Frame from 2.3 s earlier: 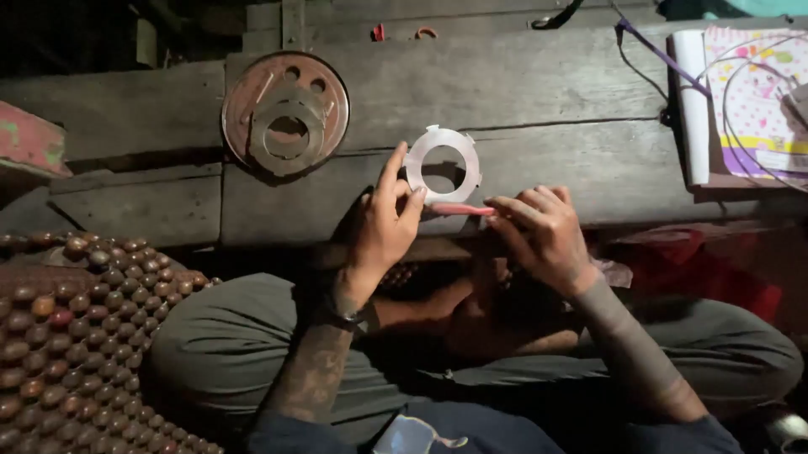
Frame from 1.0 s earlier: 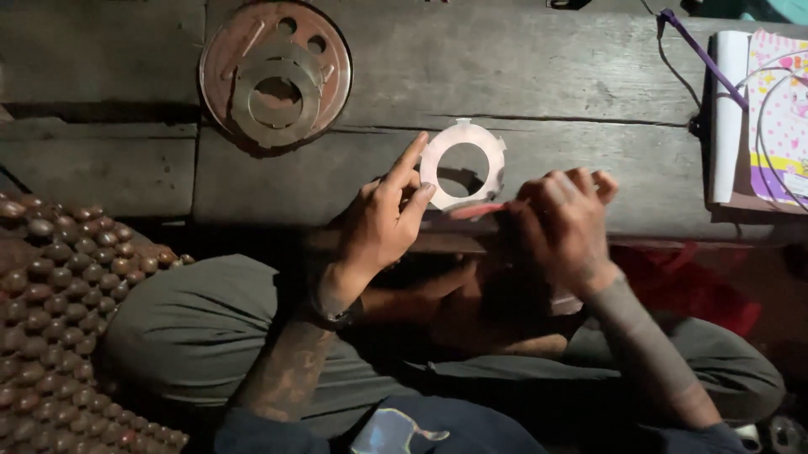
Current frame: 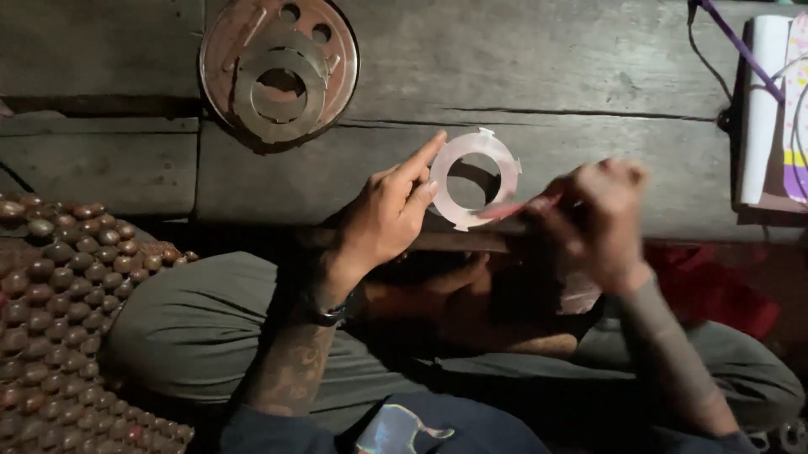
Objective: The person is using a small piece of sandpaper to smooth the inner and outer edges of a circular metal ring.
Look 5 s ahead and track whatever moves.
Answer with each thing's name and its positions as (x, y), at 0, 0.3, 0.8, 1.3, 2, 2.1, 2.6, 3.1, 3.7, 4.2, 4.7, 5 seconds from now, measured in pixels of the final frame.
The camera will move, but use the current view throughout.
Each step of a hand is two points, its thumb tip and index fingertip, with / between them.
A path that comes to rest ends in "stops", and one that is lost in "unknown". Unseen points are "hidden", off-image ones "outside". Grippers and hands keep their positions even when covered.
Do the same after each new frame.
shiny metal ring with tabs: (473, 179) (468, 185) (466, 177) (463, 175) (464, 176) (465, 176) (463, 176) (459, 184) stops
thin red sanding tool: (515, 209) (528, 189) (485, 222) (521, 184) (504, 199) (485, 218) (499, 197) (482, 222) (479, 224) (511, 196) (484, 226) (481, 224)
right hand: (531, 197)/(548, 196) (550, 185)/(567, 183) (498, 215)/(515, 205) (542, 177)/(566, 179) (524, 191)/(547, 188) (506, 204)/(528, 204) (518, 188)/(543, 189) (500, 210)/(517, 209) (497, 208)/(526, 210) (531, 190)/(556, 191) (504, 214)/(530, 213) (503, 214)/(526, 211)

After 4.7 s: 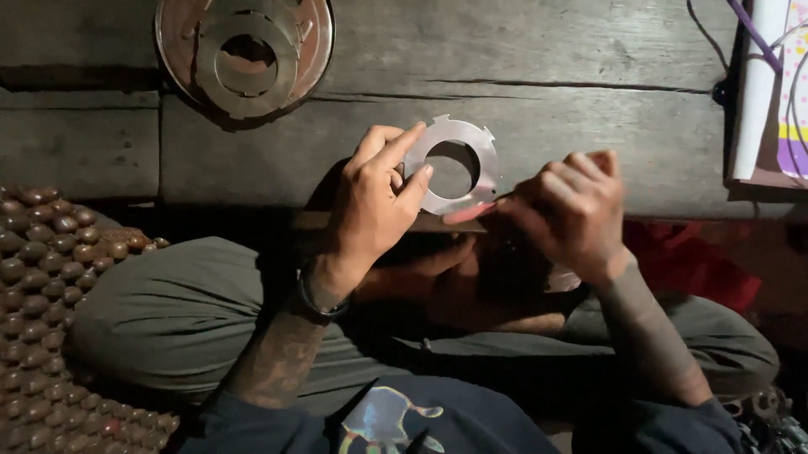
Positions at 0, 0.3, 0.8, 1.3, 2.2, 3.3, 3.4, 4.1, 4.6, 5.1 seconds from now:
thin red sanding tool: (480, 211) (477, 209) (481, 192) (465, 221) (501, 195) (492, 205) (514, 183) (517, 182) (504, 206) (524, 179)
right hand: (500, 199)/(527, 198) (499, 199)/(524, 196) (505, 184)/(529, 185) (483, 210)/(506, 207) (513, 185)/(549, 192) (515, 195)/(540, 192) (535, 174)/(555, 172) (539, 173)/(563, 175) (522, 195)/(554, 193) (543, 170)/(567, 174)

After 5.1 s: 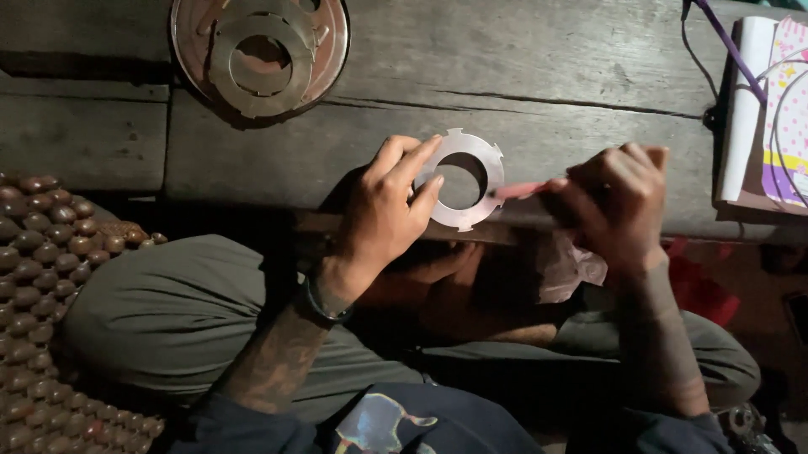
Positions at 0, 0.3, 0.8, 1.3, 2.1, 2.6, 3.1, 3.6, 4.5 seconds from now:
thin red sanding tool: (530, 189) (528, 193) (518, 200) (519, 195) (519, 200) (524, 195) (522, 189) (519, 201) (522, 190)
right hand: (550, 181)/(573, 186) (543, 180)/(566, 185) (531, 186)/(556, 192) (538, 189)/(561, 195) (539, 191)/(563, 196) (540, 185)/(564, 193) (539, 179)/(567, 186) (530, 191)/(553, 187) (538, 181)/(561, 181)

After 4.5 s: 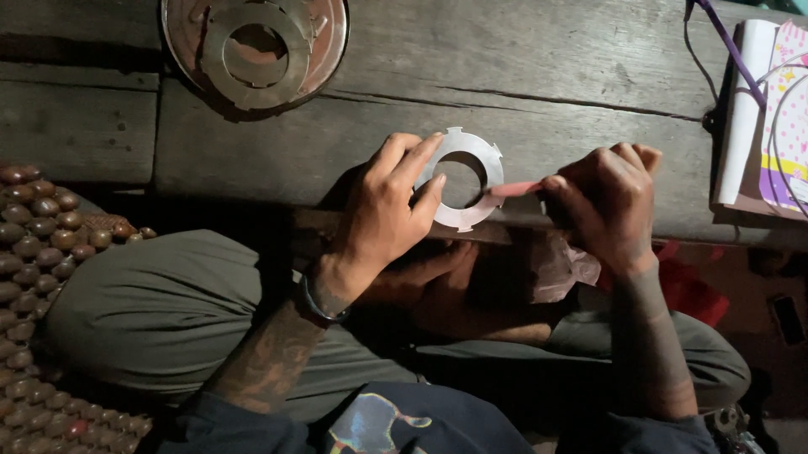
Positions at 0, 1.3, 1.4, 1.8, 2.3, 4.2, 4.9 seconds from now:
shiny metal ring with tabs: (457, 179) (459, 180) (459, 181) (458, 182) (461, 174) (446, 180) (494, 190)
thin red sanding tool: (525, 188) (527, 190) (522, 200) (526, 189) (539, 175) (519, 181) (574, 191)
left hand: (442, 177)/(444, 136) (439, 182)/(442, 140) (438, 183)/(442, 141) (439, 184)/(442, 142) (443, 180)/(447, 137) (433, 361)/(437, 340) (447, 244)/(471, 241)
right hand: (541, 179)/(565, 180) (542, 183)/(568, 188) (543, 195)/(564, 194) (544, 182)/(567, 190) (559, 167)/(588, 178) (567, 179)/(620, 167) (593, 184)/(597, 190)

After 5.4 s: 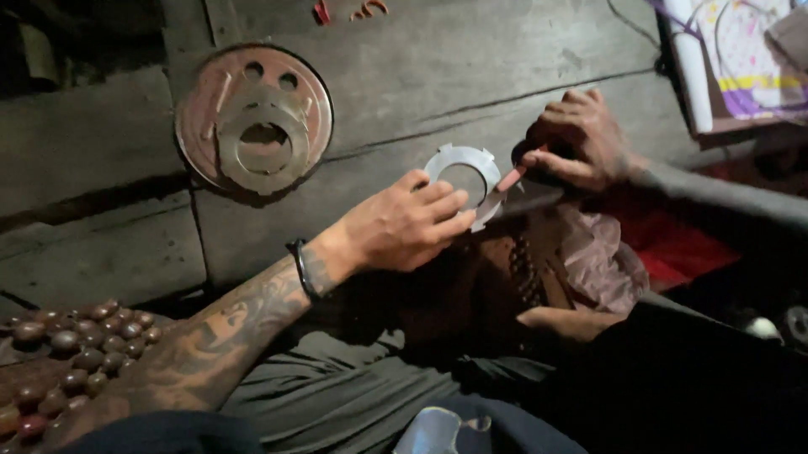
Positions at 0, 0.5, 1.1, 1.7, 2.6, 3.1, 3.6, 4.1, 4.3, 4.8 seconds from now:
shiny metal ring with tabs: (462, 187) (456, 198) (456, 198) (472, 219) (456, 192) (469, 193) (467, 190) (476, 177) stops
thin red sanding tool: (519, 172) (512, 181) (500, 183) (515, 122) (502, 137) (496, 156) (512, 180) (488, 183) (505, 146) (480, 170)
left hand: (450, 237)/(468, 213) (479, 348)/(481, 343) (439, 335)/(435, 339) (457, 240)/(445, 183) (447, 167)/(444, 151) (455, 159)/(455, 150) (445, 150)/(452, 142) (456, 142)/(462, 132) (456, 144)/(463, 132) (437, 159)/(464, 101)
right hand: (523, 161)/(536, 147) (518, 174)/(532, 139) (514, 176)/(532, 148) (525, 119)/(545, 91) (510, 129)/(531, 103) (509, 142)/(531, 131) (520, 172)/(541, 161) (533, 168)/(521, 143) (528, 136)/(544, 112) (499, 143)/(537, 122)

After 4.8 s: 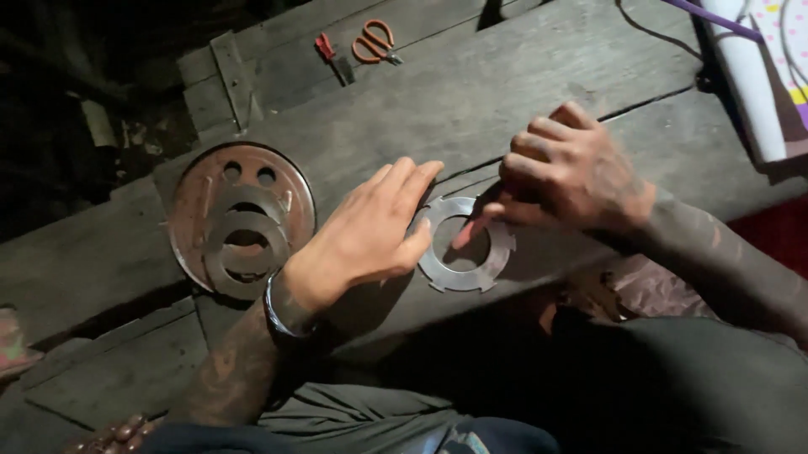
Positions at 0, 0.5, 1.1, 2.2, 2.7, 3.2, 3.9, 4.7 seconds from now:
shiny metal ring with tabs: (462, 243) (473, 245) (475, 245) (473, 265) (466, 262) stops
thin red sanding tool: (475, 227) (483, 177) (475, 191) (458, 248) (441, 287) (450, 248) (435, 289) (454, 291)
left hand: (423, 226)/(438, 165) (426, 254)/(434, 159) (414, 250)/(439, 167) (446, 232)/(438, 187) (446, 234)/(449, 203) (433, 220)/(447, 205) stops
right hand: (489, 197)/(525, 168) (498, 161)/(537, 146) (500, 173)/(532, 166) (479, 233)/(506, 220) (466, 266)/(497, 248) (480, 228)/(509, 216) (466, 261)/(489, 247) (499, 261)/(503, 243)

